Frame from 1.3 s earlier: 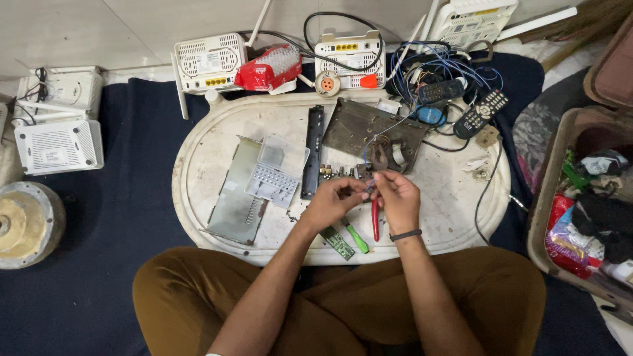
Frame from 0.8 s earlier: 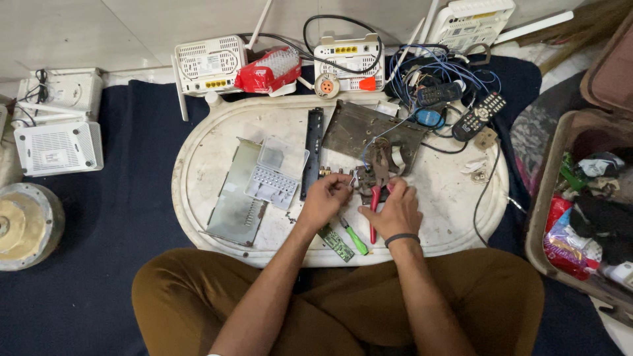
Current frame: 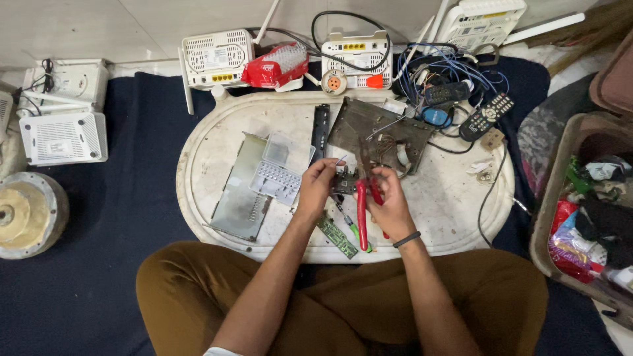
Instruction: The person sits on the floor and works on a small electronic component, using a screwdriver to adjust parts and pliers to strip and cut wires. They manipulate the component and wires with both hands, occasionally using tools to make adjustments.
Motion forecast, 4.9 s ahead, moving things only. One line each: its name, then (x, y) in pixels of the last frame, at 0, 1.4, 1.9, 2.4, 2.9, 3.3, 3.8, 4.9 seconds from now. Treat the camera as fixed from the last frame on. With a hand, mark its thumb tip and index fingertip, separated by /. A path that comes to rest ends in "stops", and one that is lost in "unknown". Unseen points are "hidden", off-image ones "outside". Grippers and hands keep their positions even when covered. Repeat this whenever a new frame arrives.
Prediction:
red-handled pliers: (367, 184) (349, 190) (355, 193) (358, 192) (366, 189) (367, 186) (364, 185) (371, 181)
short thin blue-white wire: (339, 161) (333, 168) (338, 171) (340, 171) (344, 173) (342, 170) (340, 169) (348, 173)
left hand: (333, 166)/(342, 163) (329, 168)/(341, 167) (335, 168)/(344, 169) (336, 169)/(344, 169) (345, 175)/(349, 177) (345, 174)/(349, 175) (345, 173)/(350, 173) (348, 178)/(350, 177)
right hand: (361, 196)/(372, 173) (353, 202)/(357, 179) (343, 214)/(353, 188) (351, 212)/(358, 186) (363, 202)/(372, 178) (364, 196)/(375, 180) (361, 196)/(370, 180) (371, 191)/(380, 173)

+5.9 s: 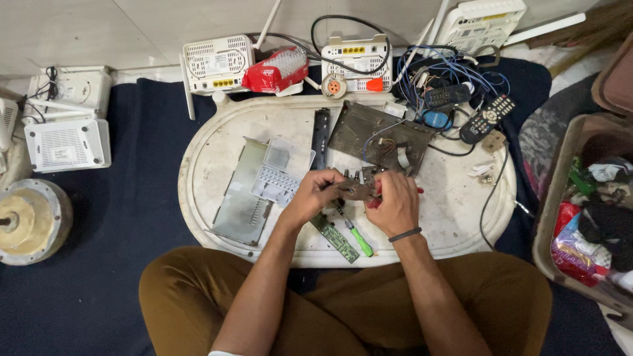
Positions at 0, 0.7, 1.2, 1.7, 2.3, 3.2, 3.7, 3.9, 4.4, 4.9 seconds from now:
short thin blue-white wire: (341, 184) (337, 181) (343, 176) (345, 179) (350, 180) (354, 180) (352, 181) (348, 182) (346, 180) (352, 180)
left hand: (338, 193)/(345, 191) (340, 189)/(346, 189) (343, 183)/(348, 173) (342, 183)/(349, 175) (345, 183)/(351, 175) (352, 186)/(358, 183) (348, 185)/(356, 176) (343, 185)/(353, 176) (343, 186)/(352, 177) (352, 186)/(357, 179)
right hand: (371, 194)/(377, 182) (369, 198)/(375, 193) (371, 191)/(379, 182) (374, 191)/(378, 165) (375, 192)/(375, 159) (379, 191)/(386, 165) (376, 179)/(383, 175) (378, 187)/(384, 183) (374, 189)/(381, 188) (372, 187)/(377, 167)

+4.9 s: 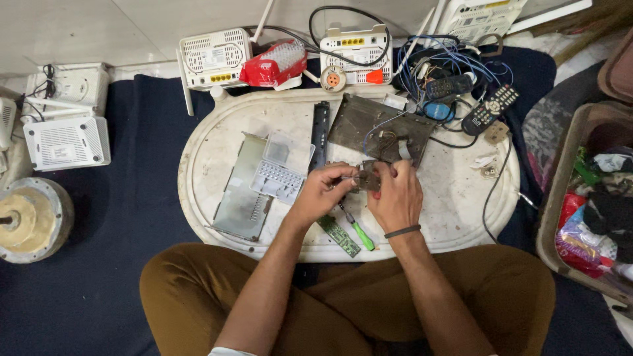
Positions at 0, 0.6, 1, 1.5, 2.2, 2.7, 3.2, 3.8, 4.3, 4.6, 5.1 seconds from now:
short thin blue-white wire: (353, 178) (354, 182) (355, 180) (354, 181) (352, 183) (346, 181) (342, 177) (351, 175) (338, 166) (341, 165) (346, 167)
left hand: (353, 183)/(359, 177) (353, 183)/(361, 181) (355, 184)/(361, 182) (353, 185)/(358, 181) (351, 186)/(354, 179) (346, 182)/(352, 178) (345, 180)/(352, 178) (350, 177)/(357, 171) (333, 160)/(337, 161) (338, 163)/(339, 161) (340, 166)/(340, 164)
right hand: (374, 185)/(379, 165) (378, 186)/(382, 158) (379, 186)/(381, 166) (379, 182)/(380, 167) (378, 189)/(379, 163) (376, 183)/(383, 177) (379, 187)/(383, 183) (376, 189)/(379, 163) (386, 189)/(393, 161) (378, 193)/(388, 167) (377, 200)/(382, 173)

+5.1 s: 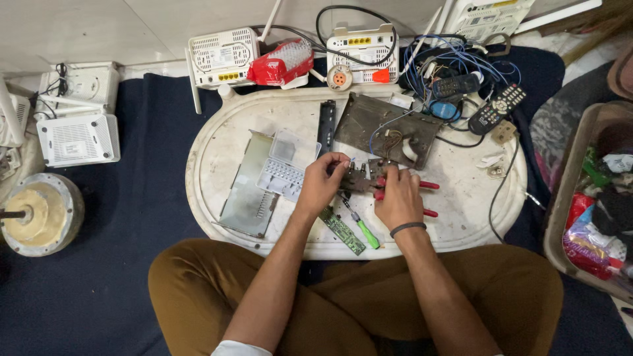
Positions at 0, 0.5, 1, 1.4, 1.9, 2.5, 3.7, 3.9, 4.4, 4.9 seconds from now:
short thin blue-white wire: (351, 164) (359, 171) (363, 174) (361, 177) (362, 172) (360, 180) (368, 171) stops
left hand: (345, 164)/(345, 161) (355, 175)/(355, 171) (359, 178)/(356, 175) (358, 178)/(357, 176) (358, 176)/(359, 179) (356, 183)/(357, 181) (363, 177)/(364, 172) (360, 173)/(361, 169) (355, 171)/(356, 167) (359, 173)/(357, 162)
right hand: (382, 197)/(387, 170) (372, 178)/(375, 162) (366, 179)/(370, 176) (365, 182)/(370, 184) (366, 176)/(367, 173) (365, 182)/(368, 178) (379, 169)/(374, 184) (378, 169)/(372, 173) (364, 176)/(368, 170) (371, 174)/(371, 172)

